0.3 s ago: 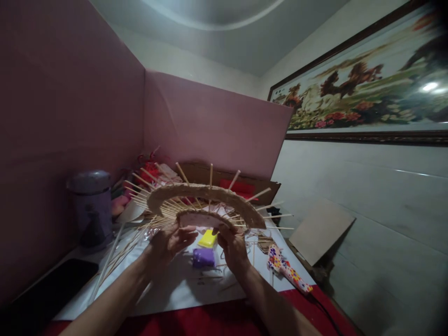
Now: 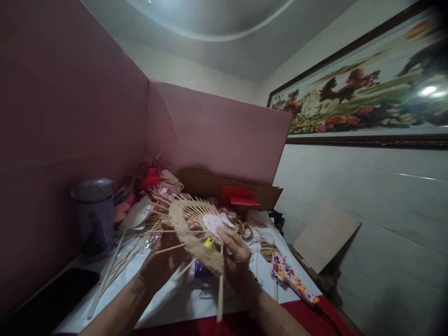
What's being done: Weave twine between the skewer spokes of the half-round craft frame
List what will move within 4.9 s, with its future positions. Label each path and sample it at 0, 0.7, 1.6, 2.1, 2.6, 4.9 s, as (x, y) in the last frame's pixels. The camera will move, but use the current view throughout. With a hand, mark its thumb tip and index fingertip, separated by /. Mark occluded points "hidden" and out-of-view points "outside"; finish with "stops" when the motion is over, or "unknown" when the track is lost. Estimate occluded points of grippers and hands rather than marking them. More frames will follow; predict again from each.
half-round skewer and twine craft frame: (201, 231) (192, 231) (198, 234) (202, 226) (216, 213) (214, 219)
right hand: (221, 243)/(217, 231) (228, 237)/(226, 233) (224, 237)/(220, 228) (222, 235)/(219, 228) (224, 235)/(223, 227) (220, 235)/(217, 233)

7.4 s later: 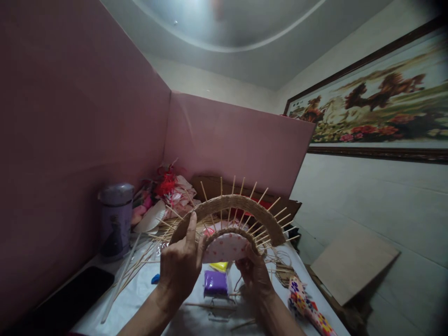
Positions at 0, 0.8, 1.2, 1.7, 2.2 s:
half-round skewer and twine craft frame: (225, 227) (227, 228) (226, 230) (226, 236) (227, 244)
left hand: (203, 235)/(194, 213) (207, 240)/(199, 216) (205, 241)/(201, 217) (208, 248)/(211, 226) (211, 258)/(221, 236)
right hand: (246, 244)/(245, 241) (249, 244)/(244, 244) (247, 248)/(244, 246) (250, 252)/(244, 247) (250, 255)/(244, 248)

